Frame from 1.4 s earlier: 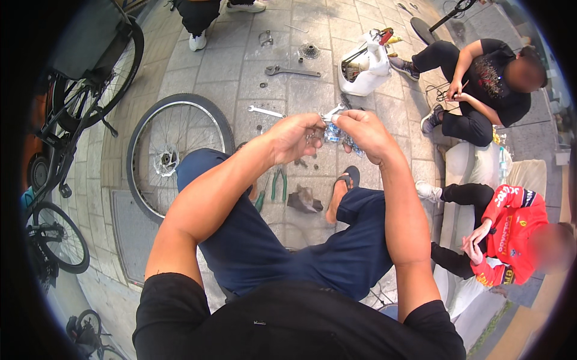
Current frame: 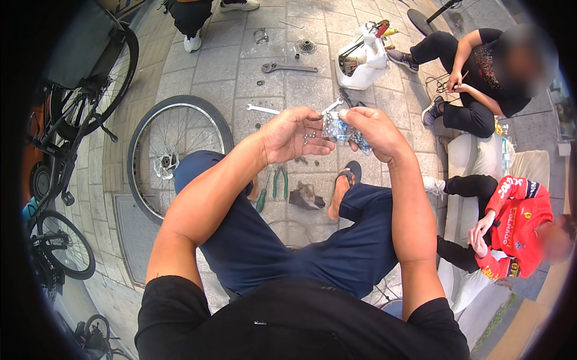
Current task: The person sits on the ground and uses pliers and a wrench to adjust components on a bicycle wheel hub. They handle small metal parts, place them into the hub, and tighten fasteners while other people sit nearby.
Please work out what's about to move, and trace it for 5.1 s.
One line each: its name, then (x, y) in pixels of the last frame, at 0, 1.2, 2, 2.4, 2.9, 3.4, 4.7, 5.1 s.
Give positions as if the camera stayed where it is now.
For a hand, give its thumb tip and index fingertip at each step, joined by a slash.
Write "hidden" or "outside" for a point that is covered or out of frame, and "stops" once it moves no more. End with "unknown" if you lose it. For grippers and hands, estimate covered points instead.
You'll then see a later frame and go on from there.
small clear plastic bag with blue print: (341, 130) (336, 130) (324, 129) (320, 131) (323, 126) (328, 125) (329, 137) (341, 142)
small steel ball bearings: (308, 137) (309, 139) hidden hidden (305, 134) (306, 136) (298, 121) (302, 114)
left hand: (318, 112)/(330, 126) (322, 126)/(324, 131) (313, 126)/(321, 127) (310, 131)/(315, 132) (310, 119)/(316, 123) (312, 121)/(316, 126) (289, 93)/(313, 107) (284, 82)/(316, 98)
right hand: (341, 112)/(336, 122) (334, 113)/(331, 123) (321, 113)/(319, 121) (316, 115)/(317, 125) (322, 109)/(319, 118) (325, 106)/(321, 117) (328, 128)/(327, 129) (338, 152)/(346, 149)

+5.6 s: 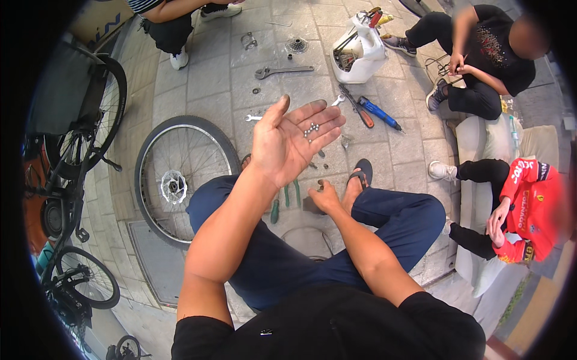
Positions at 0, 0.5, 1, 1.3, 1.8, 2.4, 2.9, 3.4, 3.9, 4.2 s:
small steel ball bearings: (311, 130) (311, 126) (280, 111) (230, 106) (211, 107) (269, 93) (155, 241) (191, 335) (159, 328) (126, 271)
dark metal axle rod: hidden hidden (301, 156) (301, 156) (301, 154) (297, 144) (290, 126) (168, 216) (223, 199) (260, 228)
left hand: (283, 96)/(324, 105) (282, 91)/(323, 102) (251, 85)/(287, 86) (213, 87)/(225, 85) (190, 93)/(198, 89) (238, 80)/(254, 76) (142, 242)/(143, 242) (184, 338)/(184, 339) (150, 330)/(153, 333) (116, 273)/(117, 275)
right hand: (311, 190)/(322, 180) (306, 200)/(314, 191) (310, 200)/(315, 204) (318, 196)/(324, 198) (318, 174)/(322, 170) (315, 158)/(317, 162) (330, 103)/(334, 110) (202, 163)/(209, 172) (229, 187)/(235, 191) (264, 223)/(268, 219)

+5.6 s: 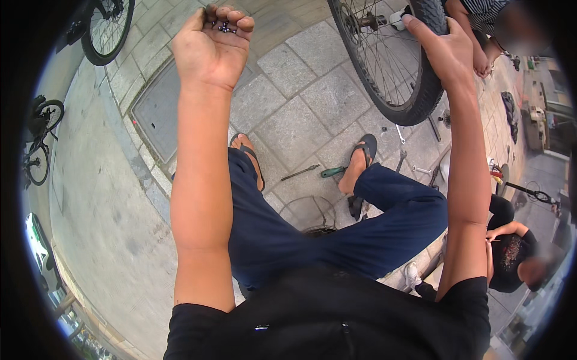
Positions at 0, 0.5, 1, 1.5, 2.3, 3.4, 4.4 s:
small steel ball bearings: (225, 28) (214, 27) (214, 47) (234, 41) (271, 59) (268, 49) (271, 70)
bicycle wheel with grey tire: (383, 31) (310, 100) (314, 106) stops
dark metal axle rod: (300, 172) hidden hidden hidden hidden (343, 76) (326, 82)
left hand: (203, 10)/(212, 12) (195, 12)/(201, 14) (208, 30)/(212, 31) (222, 21)/(226, 23) (251, 37)/(267, 38) (249, 29)/(266, 27) (260, 52)/(274, 53)
right hand: (407, 23)/(421, 23) (284, 165)/(280, 145) (293, 175)/(290, 158) (307, 208)/(307, 201) (310, 186)/(310, 179) (355, 81)/(356, 81) (331, 83)/(333, 84)

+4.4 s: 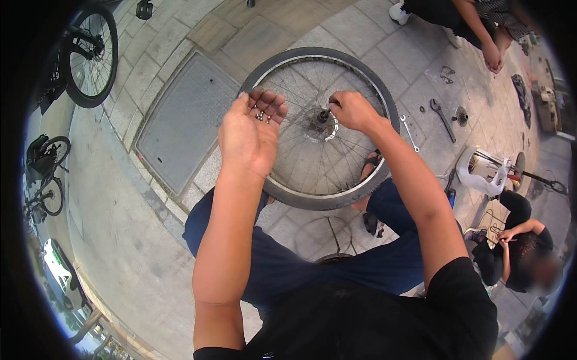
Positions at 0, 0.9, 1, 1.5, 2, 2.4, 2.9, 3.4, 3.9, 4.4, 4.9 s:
small steel ball bearings: (261, 115) (313, 124) (314, 123) (316, 123) hidden hidden hidden hidden hidden hidden hidden
left hand: (246, 95)/(262, 94) (304, 109)/(317, 114) (304, 108)/(317, 114) (305, 103)/(318, 113) (305, 101)/(317, 112) (305, 100)/(319, 112) (302, 99)/(317, 113) (289, 109)/(305, 119) (271, 107)/(275, 118) (277, 145)/(282, 141) (294, 194)/(290, 189)
right hand: (334, 106)/(336, 104) (326, 113)/(327, 111) (326, 113)/(327, 111) (327, 113)/(326, 111) (326, 114)/(326, 112) (326, 114)/(326, 111) (326, 113)/(326, 111) (327, 116)/(324, 110) (436, 164)/(436, 171) (357, 235)/(351, 240) (349, 240)/(346, 241)

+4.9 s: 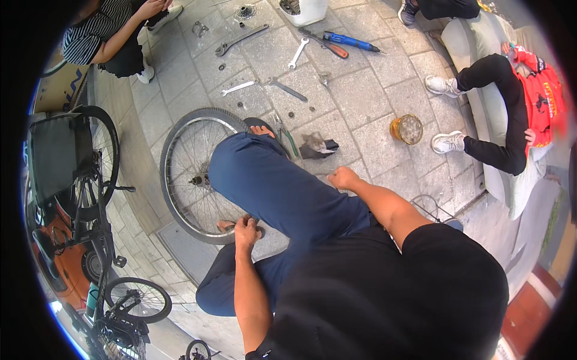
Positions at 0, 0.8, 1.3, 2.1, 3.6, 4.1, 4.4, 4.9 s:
dirty grey rag: (318, 147) (313, 150) (319, 164) (327, 161) stops
white plastic jug tool caddy: (304, 10) (304, 10) (304, 10) outside (326, 31) stops
thin screwdriver with dark handle: hidden hidden hidden hidden hidden outside (282, 9) (186, 106)
left hand: (251, 219)/(252, 218) (252, 223)/(250, 224) (255, 220)/(257, 220) (254, 225)/(256, 225) (246, 220)/(248, 220) (237, 208)/(237, 208) (210, 204)/(211, 204) (201, 177)/(199, 176)
right hand: (329, 179)/(335, 179) (324, 158)/(328, 159) (333, 177)/(336, 176) outside outside outside outside (180, 98)/(187, 95)

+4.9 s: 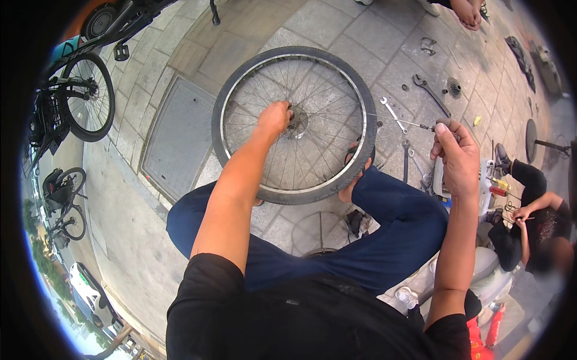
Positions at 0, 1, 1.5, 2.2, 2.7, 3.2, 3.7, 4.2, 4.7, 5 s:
thin screwdriver with dark handle: (426, 127) (317, 125) (308, 121) (311, 123) (310, 119) (307, 117) (303, 119) (298, 121) (293, 122) (293, 123)
right hand: (439, 126)/(435, 123) (316, 128)/(322, 124) (305, 123)/(311, 118) (309, 124)/(316, 121) (309, 119)/(316, 116) (304, 118)/(312, 113) (300, 121)/(306, 117) (295, 122)/(300, 117) (291, 128)/(294, 121) (291, 130)/(293, 123)

